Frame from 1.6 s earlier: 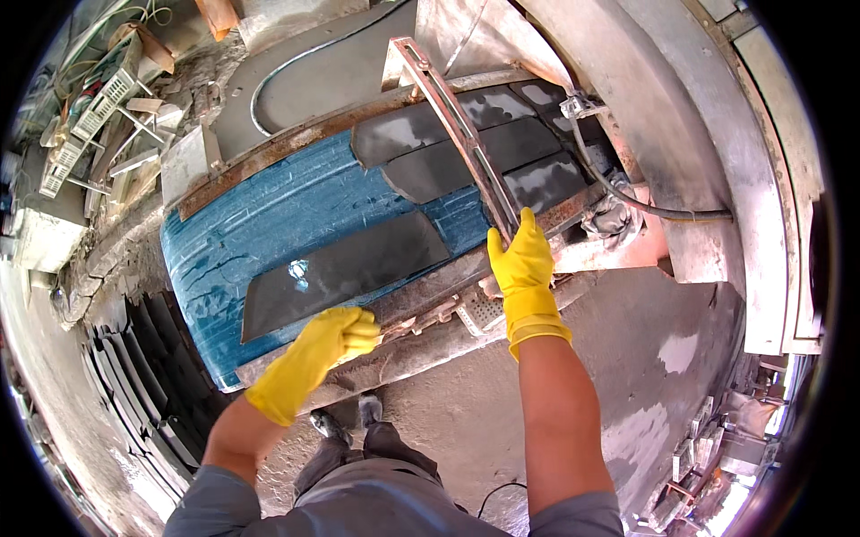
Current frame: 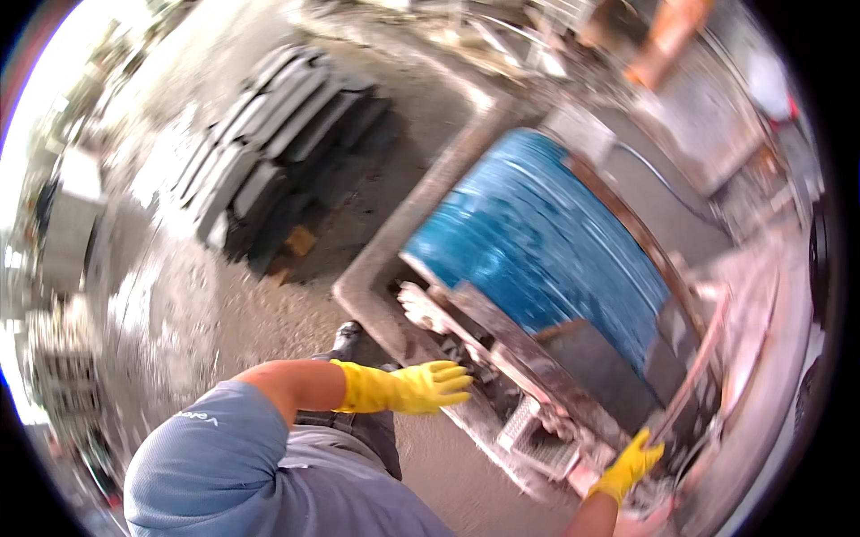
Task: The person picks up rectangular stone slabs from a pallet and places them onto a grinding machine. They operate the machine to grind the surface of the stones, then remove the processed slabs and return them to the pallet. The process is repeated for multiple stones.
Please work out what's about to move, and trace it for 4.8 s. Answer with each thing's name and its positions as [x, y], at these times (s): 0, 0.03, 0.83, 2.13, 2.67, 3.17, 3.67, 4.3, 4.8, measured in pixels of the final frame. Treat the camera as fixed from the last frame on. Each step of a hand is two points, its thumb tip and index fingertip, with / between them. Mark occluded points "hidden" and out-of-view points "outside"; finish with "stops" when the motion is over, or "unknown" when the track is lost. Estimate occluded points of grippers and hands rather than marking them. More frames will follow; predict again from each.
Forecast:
long dark stone slab with square end: hidden hidden [273, 231] [271, 203] [379, 216] [587, 295] [606, 315] stops
left hand: [437, 404]/[465, 391] [411, 397]/[437, 381] [281, 270]/[270, 260] [260, 201]/[288, 228] [350, 190]/[386, 229] [555, 305]/[594, 276] [587, 330]/[617, 307] [436, 353]/[477, 341] [257, 309]/[249, 305]
right hand: [647, 429]/[663, 439] [648, 430]/[666, 439] [502, 200]/[543, 199] [487, 213]/[525, 198] [567, 414]/[559, 426] [566, 391]/[552, 416] [565, 394]/[552, 420] [570, 399]/[556, 422] [582, 394]/[581, 413]

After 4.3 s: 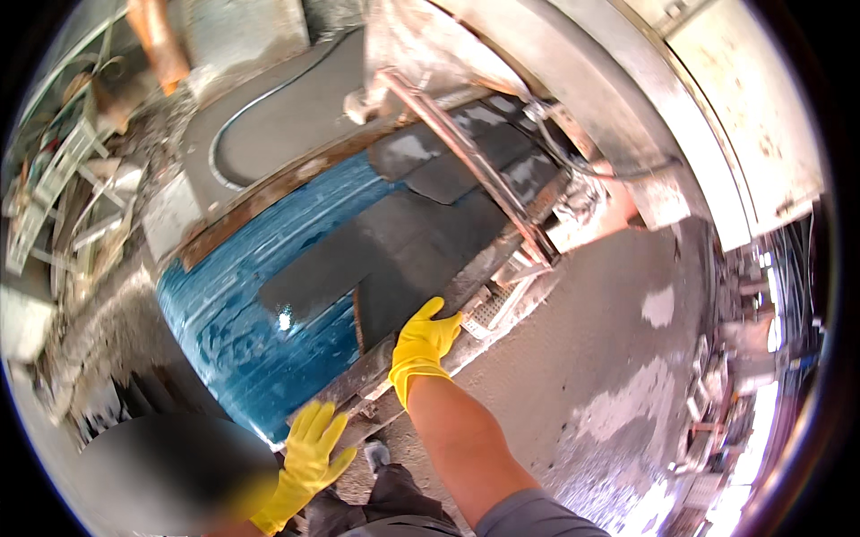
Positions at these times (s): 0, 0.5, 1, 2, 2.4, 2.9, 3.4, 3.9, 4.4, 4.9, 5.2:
short dark stone slab with jagged edges: hidden hidden [242, 512] [204, 462] [191, 477] [206, 428] [265, 262] [293, 221] [330, 202] [329, 198] [334, 197]
left hand: [350, 448]/[341, 415] outside [257, 492]/[251, 494] [214, 475]/[213, 471] [188, 494]/[191, 494] [193, 444]/[189, 435] [241, 264]/[245, 270] [274, 216]/[268, 222] [311, 203]/[301, 185] [309, 247]/[306, 207] [319, 240]/[314, 202]
right hand: [438, 300]/[460, 313] [439, 279]/[461, 276] [225, 359]/[203, 331] [226, 371]/[206, 340] [207, 393]/[186, 368] [444, 333]/[469, 327] [434, 324]/[449, 335] [429, 327]/[449, 333] stops

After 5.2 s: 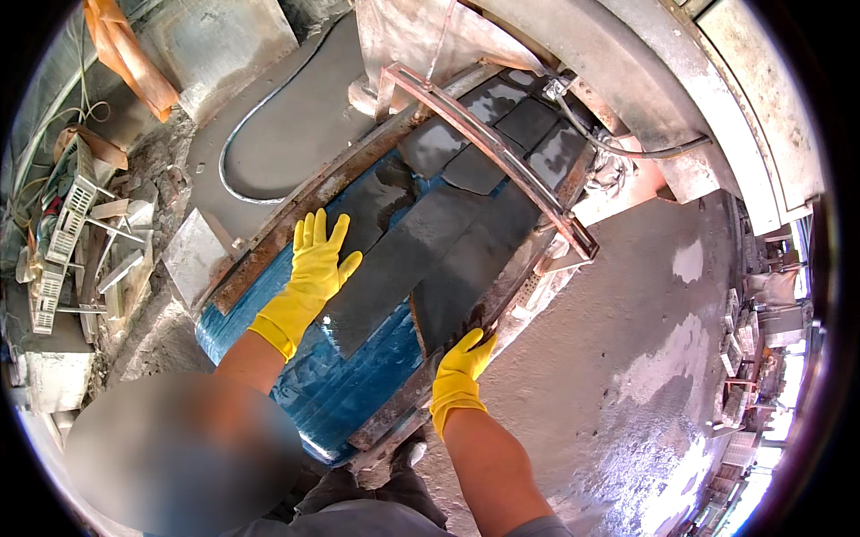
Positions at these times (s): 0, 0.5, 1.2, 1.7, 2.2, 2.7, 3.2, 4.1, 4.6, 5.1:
left hand: [356, 254]/[344, 216] [385, 384]/[379, 344] outside outside [287, 402]/[265, 382] [326, 325]/[323, 304] [372, 518]/[362, 517] [347, 501]/[326, 517] stops
right hand: [479, 328]/[496, 331] [486, 325]/[502, 328] [433, 314]/[457, 285] [291, 484]/[260, 469] [363, 379]/[364, 351] [364, 380]/[366, 350] [366, 349]/[373, 319] [288, 388]/[269, 360] stops

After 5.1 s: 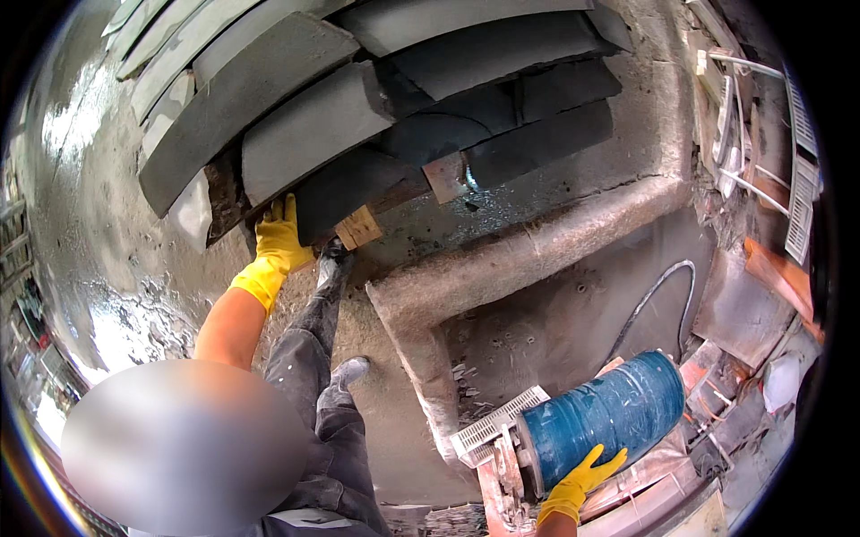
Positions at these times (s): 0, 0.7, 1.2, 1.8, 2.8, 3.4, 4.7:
long dark stone slab with tapered tip: [336, 191] [317, 210] [451, 371] [574, 474] [562, 476] [565, 481] hidden
left hand: [310, 245]/[284, 191] [270, 247]/[273, 229] [432, 392]/[397, 340] [579, 485]/[585, 472] [545, 473]/[582, 473] [544, 476]/[577, 472] [302, 285]/[285, 249]
right hand: [606, 445]/[627, 447] [604, 441]/[627, 443] [589, 451]/[616, 454] [541, 485]/[524, 492] [539, 490]/[520, 497] [538, 488]/[517, 494] [648, 423]/[659, 424]

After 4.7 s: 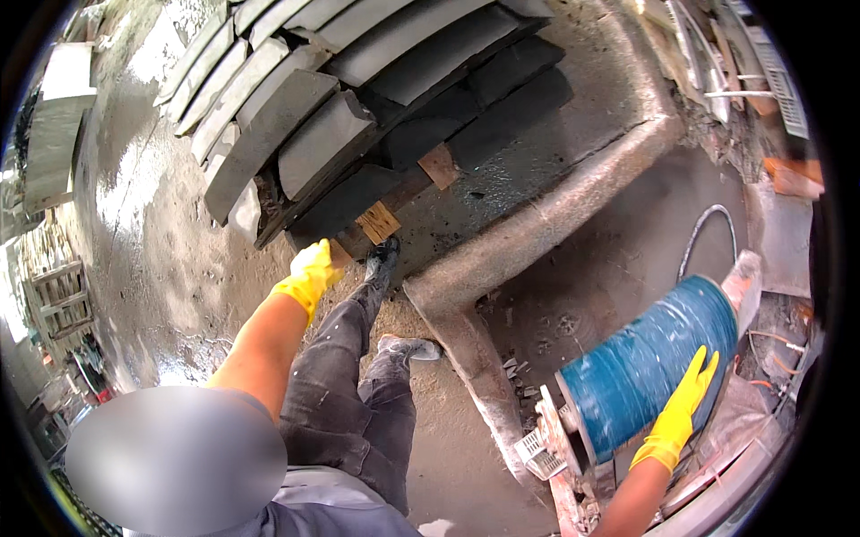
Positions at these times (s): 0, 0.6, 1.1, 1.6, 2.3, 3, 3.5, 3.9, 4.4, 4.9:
dark stone slab with angled ends: [343, 201] [354, 204] [352, 213] [496, 350] [596, 471] [696, 387] [672, 404] [665, 413] [684, 364] [687, 356]
left hand: [337, 276]/[321, 250] [340, 236]/[320, 198] [329, 235]/[341, 220] [431, 333]/[463, 310] [523, 493]/[605, 467] [668, 381]/[709, 369] [649, 389]/[688, 388] [645, 395]/[685, 390] [693, 365]/[686, 338] [683, 361]/[683, 365]
right hand: [700, 349]/[716, 352] [691, 340]/[720, 350] [679, 337]/[713, 345] [520, 403]/[516, 364] [584, 474]/[583, 451] [581, 470]/[565, 462] stops

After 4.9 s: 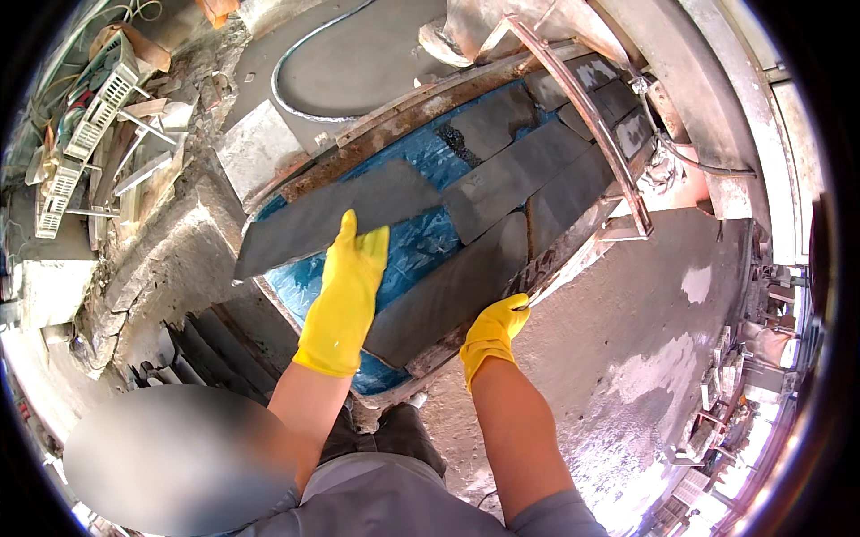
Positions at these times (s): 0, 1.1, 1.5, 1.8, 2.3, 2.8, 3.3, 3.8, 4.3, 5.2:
dark stone slab with angled ends: [339, 217] [391, 183] [393, 185] [375, 185] stops
short dark stone slab with rounded end: [258, 417] [258, 417] [258, 417] [258, 417] [258, 417] [258, 417] [258, 417] [257, 403] [258, 410] [399, 514]
left hand: [342, 227]/[352, 213] [378, 233]/[377, 184] [378, 232]/[375, 184] [398, 231]/[388, 183] [428, 253]/[387, 223] [374, 492]/[370, 487] [307, 429]/[312, 430] [275, 408]/[252, 408] [278, 407]/[260, 402] [389, 497]/[380, 449]
right hand: [521, 294]/[523, 301] [521, 300]/[524, 308] [521, 300]/[522, 308] [526, 297]/[526, 305] [489, 301]/[500, 282] [524, 270]/[542, 259] [330, 321]/[308, 295] [330, 312]/[311, 282] [330, 326]/[313, 298] [450, 480]/[430, 464]

